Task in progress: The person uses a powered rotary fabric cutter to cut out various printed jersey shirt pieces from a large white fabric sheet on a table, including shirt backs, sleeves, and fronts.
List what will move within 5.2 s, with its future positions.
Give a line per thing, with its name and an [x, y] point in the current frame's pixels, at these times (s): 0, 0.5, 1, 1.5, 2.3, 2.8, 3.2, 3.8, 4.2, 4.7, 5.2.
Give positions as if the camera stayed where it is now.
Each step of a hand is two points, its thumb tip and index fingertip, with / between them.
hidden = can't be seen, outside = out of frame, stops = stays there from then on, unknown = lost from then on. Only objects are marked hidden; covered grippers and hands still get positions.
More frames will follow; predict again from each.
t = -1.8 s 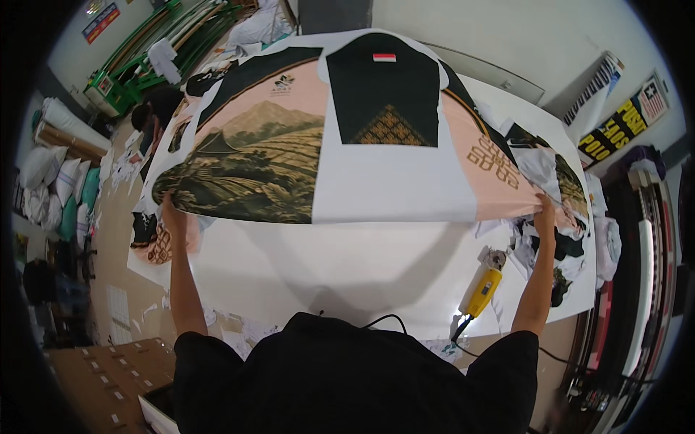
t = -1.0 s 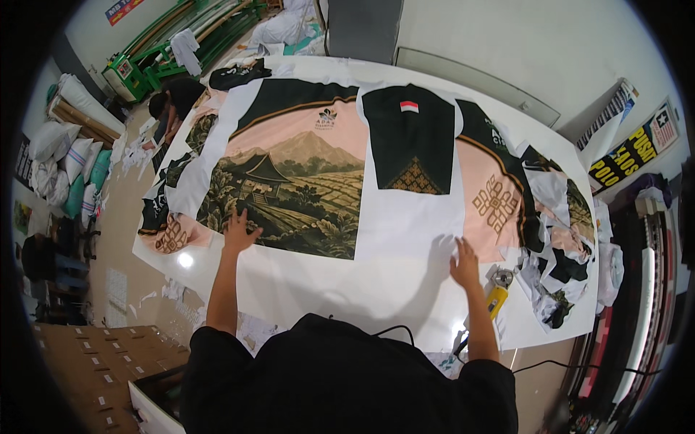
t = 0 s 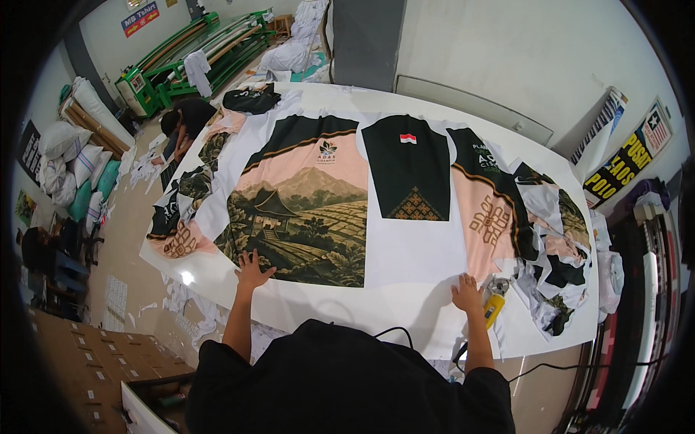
yellow rotary fabric cutter: [494, 306] [488, 308] [482, 312] [405, 321] [373, 307] [374, 270] [373, 233] [375, 185] [377, 169] [374, 156] [370, 140]
left hand: [276, 270]/[254, 250] [272, 272]/[251, 256] [274, 263]/[258, 242] [281, 278]/[267, 246] [283, 280]/[269, 245] [284, 281]/[269, 246] [283, 283]/[268, 246] stops
right hand: [454, 288]/[462, 277] [473, 320]/[478, 327] [482, 313]/[475, 315] [398, 338]/[415, 330] [364, 323]/[383, 320] [368, 285]/[385, 283] [369, 247]/[385, 244] [372, 199]/[388, 195] [373, 183]/[389, 179] [372, 167]/[387, 163] [367, 150]/[383, 145]

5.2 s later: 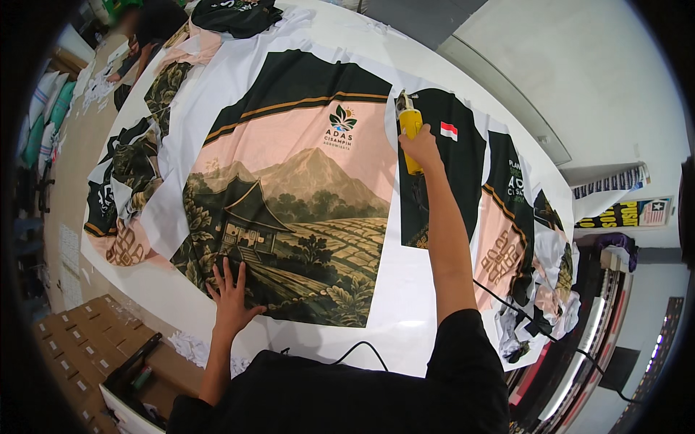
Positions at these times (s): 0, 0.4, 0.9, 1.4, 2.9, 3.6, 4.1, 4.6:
yellow rotary fabric cutter: [409, 122] [408, 102] [439, 91] [396, 292] [342, 307] [348, 286] [365, 263] [380, 251]
jersey front panel with landscape print: [299, 193] [299, 193] [276, 206] [265, 218] [265, 228] [280, 222] [288, 220] [292, 219]
right hand: [402, 135]/[422, 132] [400, 115]/[420, 113] [428, 97]/[446, 104] [390, 310]/[408, 299] [334, 324]/[354, 318] [332, 297]/[357, 300] [348, 269]/[375, 275] [361, 255]/[389, 264]

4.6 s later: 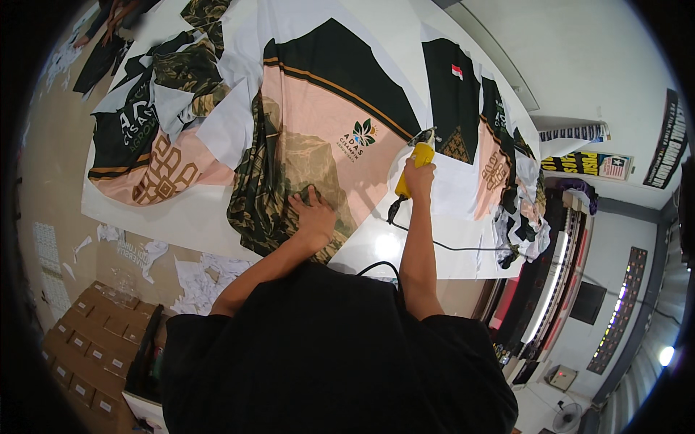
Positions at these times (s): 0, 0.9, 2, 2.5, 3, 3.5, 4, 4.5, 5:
yellow rotary fabric cutter: [421, 155] [422, 173] [392, 227] [392, 210] [392, 176] [394, 145] [392, 197] [388, 165] [385, 133]
jersey front panel with landscape print: [326, 138] [310, 146] [303, 156] [302, 153] [299, 152] [292, 156] [294, 169] stops
left hand: [323, 222]/[319, 197] [287, 228]/[271, 212] [301, 223]/[298, 172] [302, 224]/[299, 172] [302, 225]/[299, 174] [295, 232]/[294, 178] [287, 250]/[287, 191] [290, 251]/[290, 193] [290, 253]/[292, 196]
right hand: [409, 158]/[426, 167] [412, 182]/[429, 185] [386, 242]/[400, 235] [387, 226]/[401, 219] [386, 193]/[401, 187] [389, 163]/[405, 155] [389, 215]/[402, 203] [383, 182]/[398, 174] [382, 151]/[397, 144]

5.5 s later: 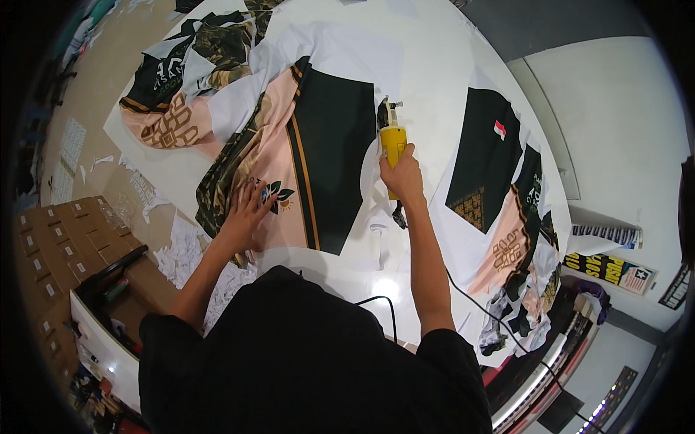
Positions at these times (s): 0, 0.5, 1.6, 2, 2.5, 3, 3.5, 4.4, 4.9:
yellow rotary fabric cutter: [393, 139] [391, 99] [493, 265] [485, 287] [453, 272] [415, 222] [398, 267] [359, 319] [362, 301]
jersey front panel with landscape print: [290, 163] [292, 161] [387, 251] [378, 210] [341, 90] [334, 103] [336, 130] [328, 153] [319, 158]
left hand: [255, 249]/[275, 194] [257, 251]/[275, 197] [357, 288]/[372, 273] [375, 149]/[371, 122] [369, 161]/[361, 120] [332, 208]/[327, 153] [309, 237]/[315, 180] [289, 254]/[298, 198] unknown
right hand: [385, 157]/[403, 152] [384, 116]/[404, 112] [487, 266]/[491, 265] [478, 291]/[481, 289] [444, 280]/[450, 276] [406, 232]/[419, 236] [384, 279]/[400, 280] [349, 332]/[371, 326] [351, 316]/[370, 312]

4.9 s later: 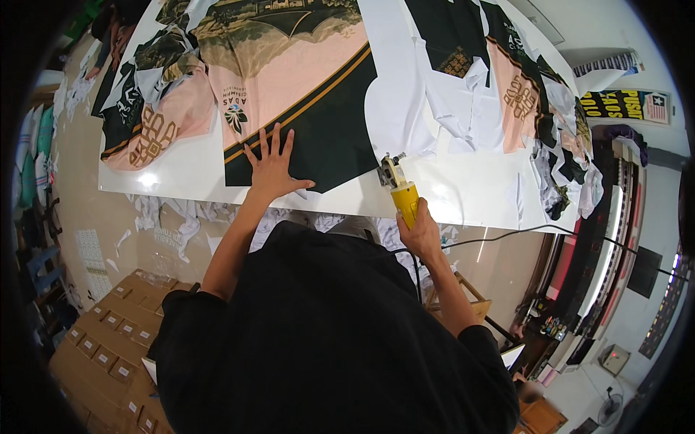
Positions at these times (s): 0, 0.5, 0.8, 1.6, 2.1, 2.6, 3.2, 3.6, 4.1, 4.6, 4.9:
yellow rotary fabric cutter: [403, 195] [399, 188] [394, 171] [384, 127] [387, 108] [394, 101] [397, 113] [394, 107] [386, 63] [374, 15] outside
jersey front panel with landscape print: [291, 85] [291, 85] [291, 85] [289, 79] [290, 77] [288, 78] [288, 84] [289, 83] [290, 78] [288, 68] [288, 62]
right hand: [400, 215]/[417, 203] [397, 206]/[414, 194] [391, 191]/[408, 181] [375, 144]/[395, 142] [374, 122]/[398, 123] [381, 111]/[406, 113] [389, 129]/[410, 125] [388, 124]/[406, 119] [380, 78]/[400, 74] [369, 26]/[388, 23] [363, 2]/outside

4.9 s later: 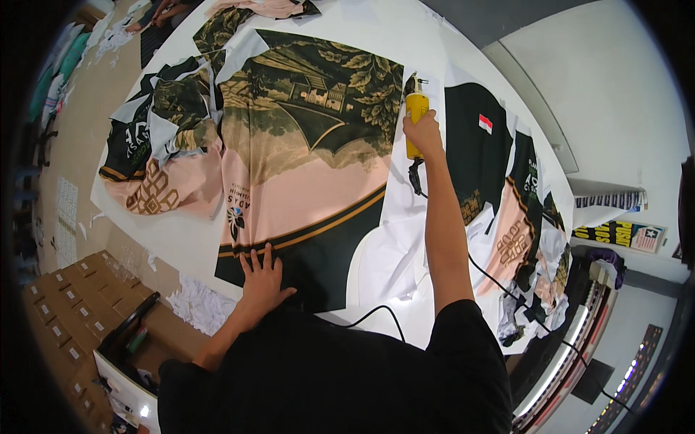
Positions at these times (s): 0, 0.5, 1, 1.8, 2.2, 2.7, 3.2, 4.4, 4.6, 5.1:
yellow rotary fabric cutter: [417, 106] [423, 77] [433, 286] [446, 361] [453, 350] [471, 320] [469, 302] [454, 287] [448, 295] [441, 333]
jersey front panel with landscape print: [308, 169] [306, 163] [311, 204] hidden hidden hidden hidden hidden hidden hidden
white fabric sheet with printed sleeve and shirt back: [500, 204] [500, 204] [500, 204] [485, 216] [486, 211] [459, 199] [429, 182] [435, 215] [429, 223] [427, 229]
left hand: [292, 292]/[275, 261] [297, 261]/[282, 235] [295, 249]/[299, 238] [369, 338]/[380, 334] [390, 304]/[404, 294] [444, 154]/[436, 132] [410, 121]/[406, 96] [322, 256]/[323, 208] [318, 264]/[319, 215] [355, 347]/[371, 339]
right hand: [407, 118]/[427, 117] [415, 90]/[435, 89] [430, 288]/[439, 286] [442, 363]/[443, 363] [449, 352]/[450, 352] [468, 323]/[469, 323] [465, 306]/[467, 305] [449, 294]/[449, 293] [441, 301]/[444, 301] [434, 339]/[439, 338]

